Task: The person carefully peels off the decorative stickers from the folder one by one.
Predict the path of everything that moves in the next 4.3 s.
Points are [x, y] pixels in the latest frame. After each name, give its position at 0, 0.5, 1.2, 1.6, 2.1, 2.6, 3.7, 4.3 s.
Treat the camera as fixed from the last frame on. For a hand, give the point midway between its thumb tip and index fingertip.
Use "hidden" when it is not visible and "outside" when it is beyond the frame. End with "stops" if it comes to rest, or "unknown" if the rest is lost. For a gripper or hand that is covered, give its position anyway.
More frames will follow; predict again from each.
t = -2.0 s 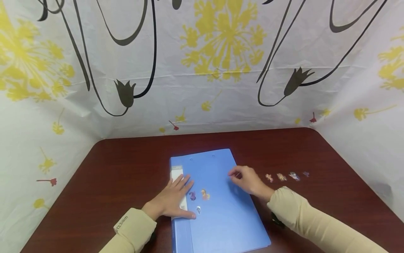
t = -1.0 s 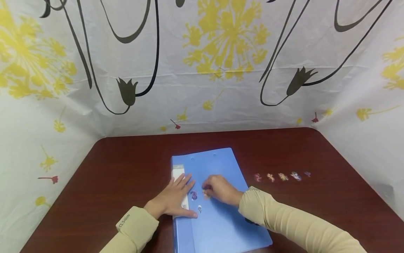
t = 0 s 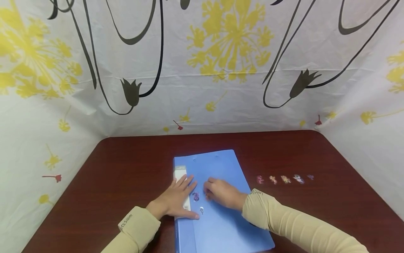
orange and yellow pony sticker: [208, 197] [208, 196] [213, 197] [236, 192] [270, 195] [268, 194] stops
right hand: [209, 195] [210, 194] [217, 195] [241, 188] [271, 191] [269, 190] [266, 191] [219, 194]

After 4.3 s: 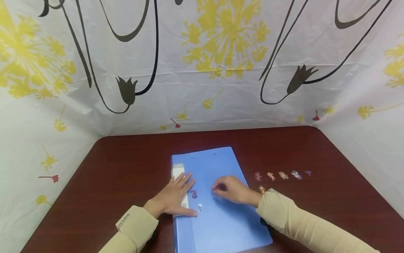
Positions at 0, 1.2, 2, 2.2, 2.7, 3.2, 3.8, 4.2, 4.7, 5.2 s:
purple pony sticker: [194, 194] [194, 195] [194, 194] [194, 195] [204, 191] [244, 186] [276, 187] stops
right hand: [217, 192] [198, 193] [199, 192] [201, 193] [210, 189] [249, 183] [281, 184] [283, 186] [283, 187] [262, 183]

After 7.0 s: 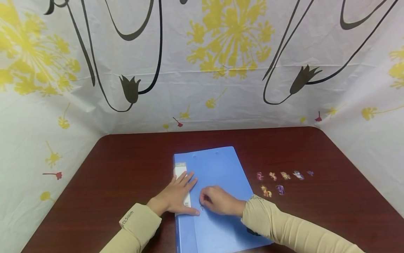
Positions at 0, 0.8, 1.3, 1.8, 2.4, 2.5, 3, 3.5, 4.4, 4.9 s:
small shiny bluish sticker: [203, 206] hidden hidden [235, 190] [291, 185] [293, 186] stops
right hand: [205, 204] [205, 205] [211, 201] [240, 188] [295, 181] [297, 182] [296, 184] [294, 185] [296, 188] [279, 186]

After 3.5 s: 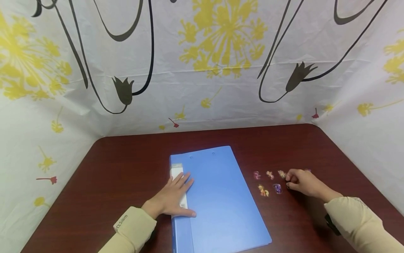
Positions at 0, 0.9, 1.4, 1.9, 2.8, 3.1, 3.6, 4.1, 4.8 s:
blue folder: [216, 197] [216, 197] [216, 197] [216, 197] [214, 199] [212, 197] [210, 195] [202, 179] [219, 174]
right hand: [291, 184] [293, 186] [276, 185] [240, 197] [236, 208] unknown

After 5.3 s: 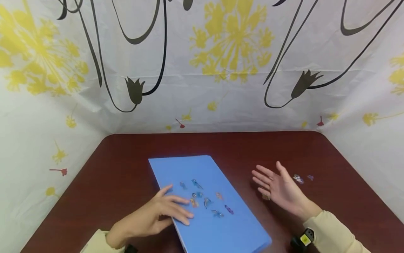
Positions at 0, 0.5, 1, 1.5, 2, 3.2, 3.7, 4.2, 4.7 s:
blue folder: [205, 204] [205, 201] [216, 204] [216, 205] [216, 204] [203, 205] [202, 204] [206, 200] [212, 202]
left hand: [185, 219] [190, 233] [192, 235] [188, 200] [193, 193] [183, 201] [182, 206] [191, 225] [195, 237]
right hand: [269, 164] [264, 172] [258, 177] [253, 183] [244, 207] [242, 206] [243, 198] [244, 176] [239, 168]

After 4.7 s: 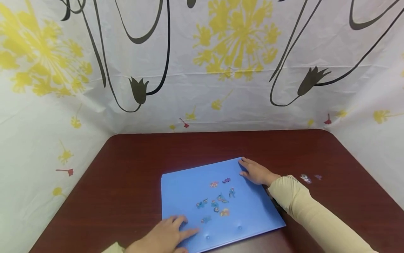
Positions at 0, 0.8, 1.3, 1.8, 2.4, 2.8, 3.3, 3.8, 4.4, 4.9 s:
blue folder: [218, 202] [218, 201] [215, 201] [211, 200] [205, 198] [212, 201] [217, 199] stops
left hand: [201, 238] [206, 189] unknown
right hand: [244, 167] [245, 165] [248, 194] [233, 241] [243, 212] [249, 199] [250, 197] [250, 198] [244, 213] [240, 200]

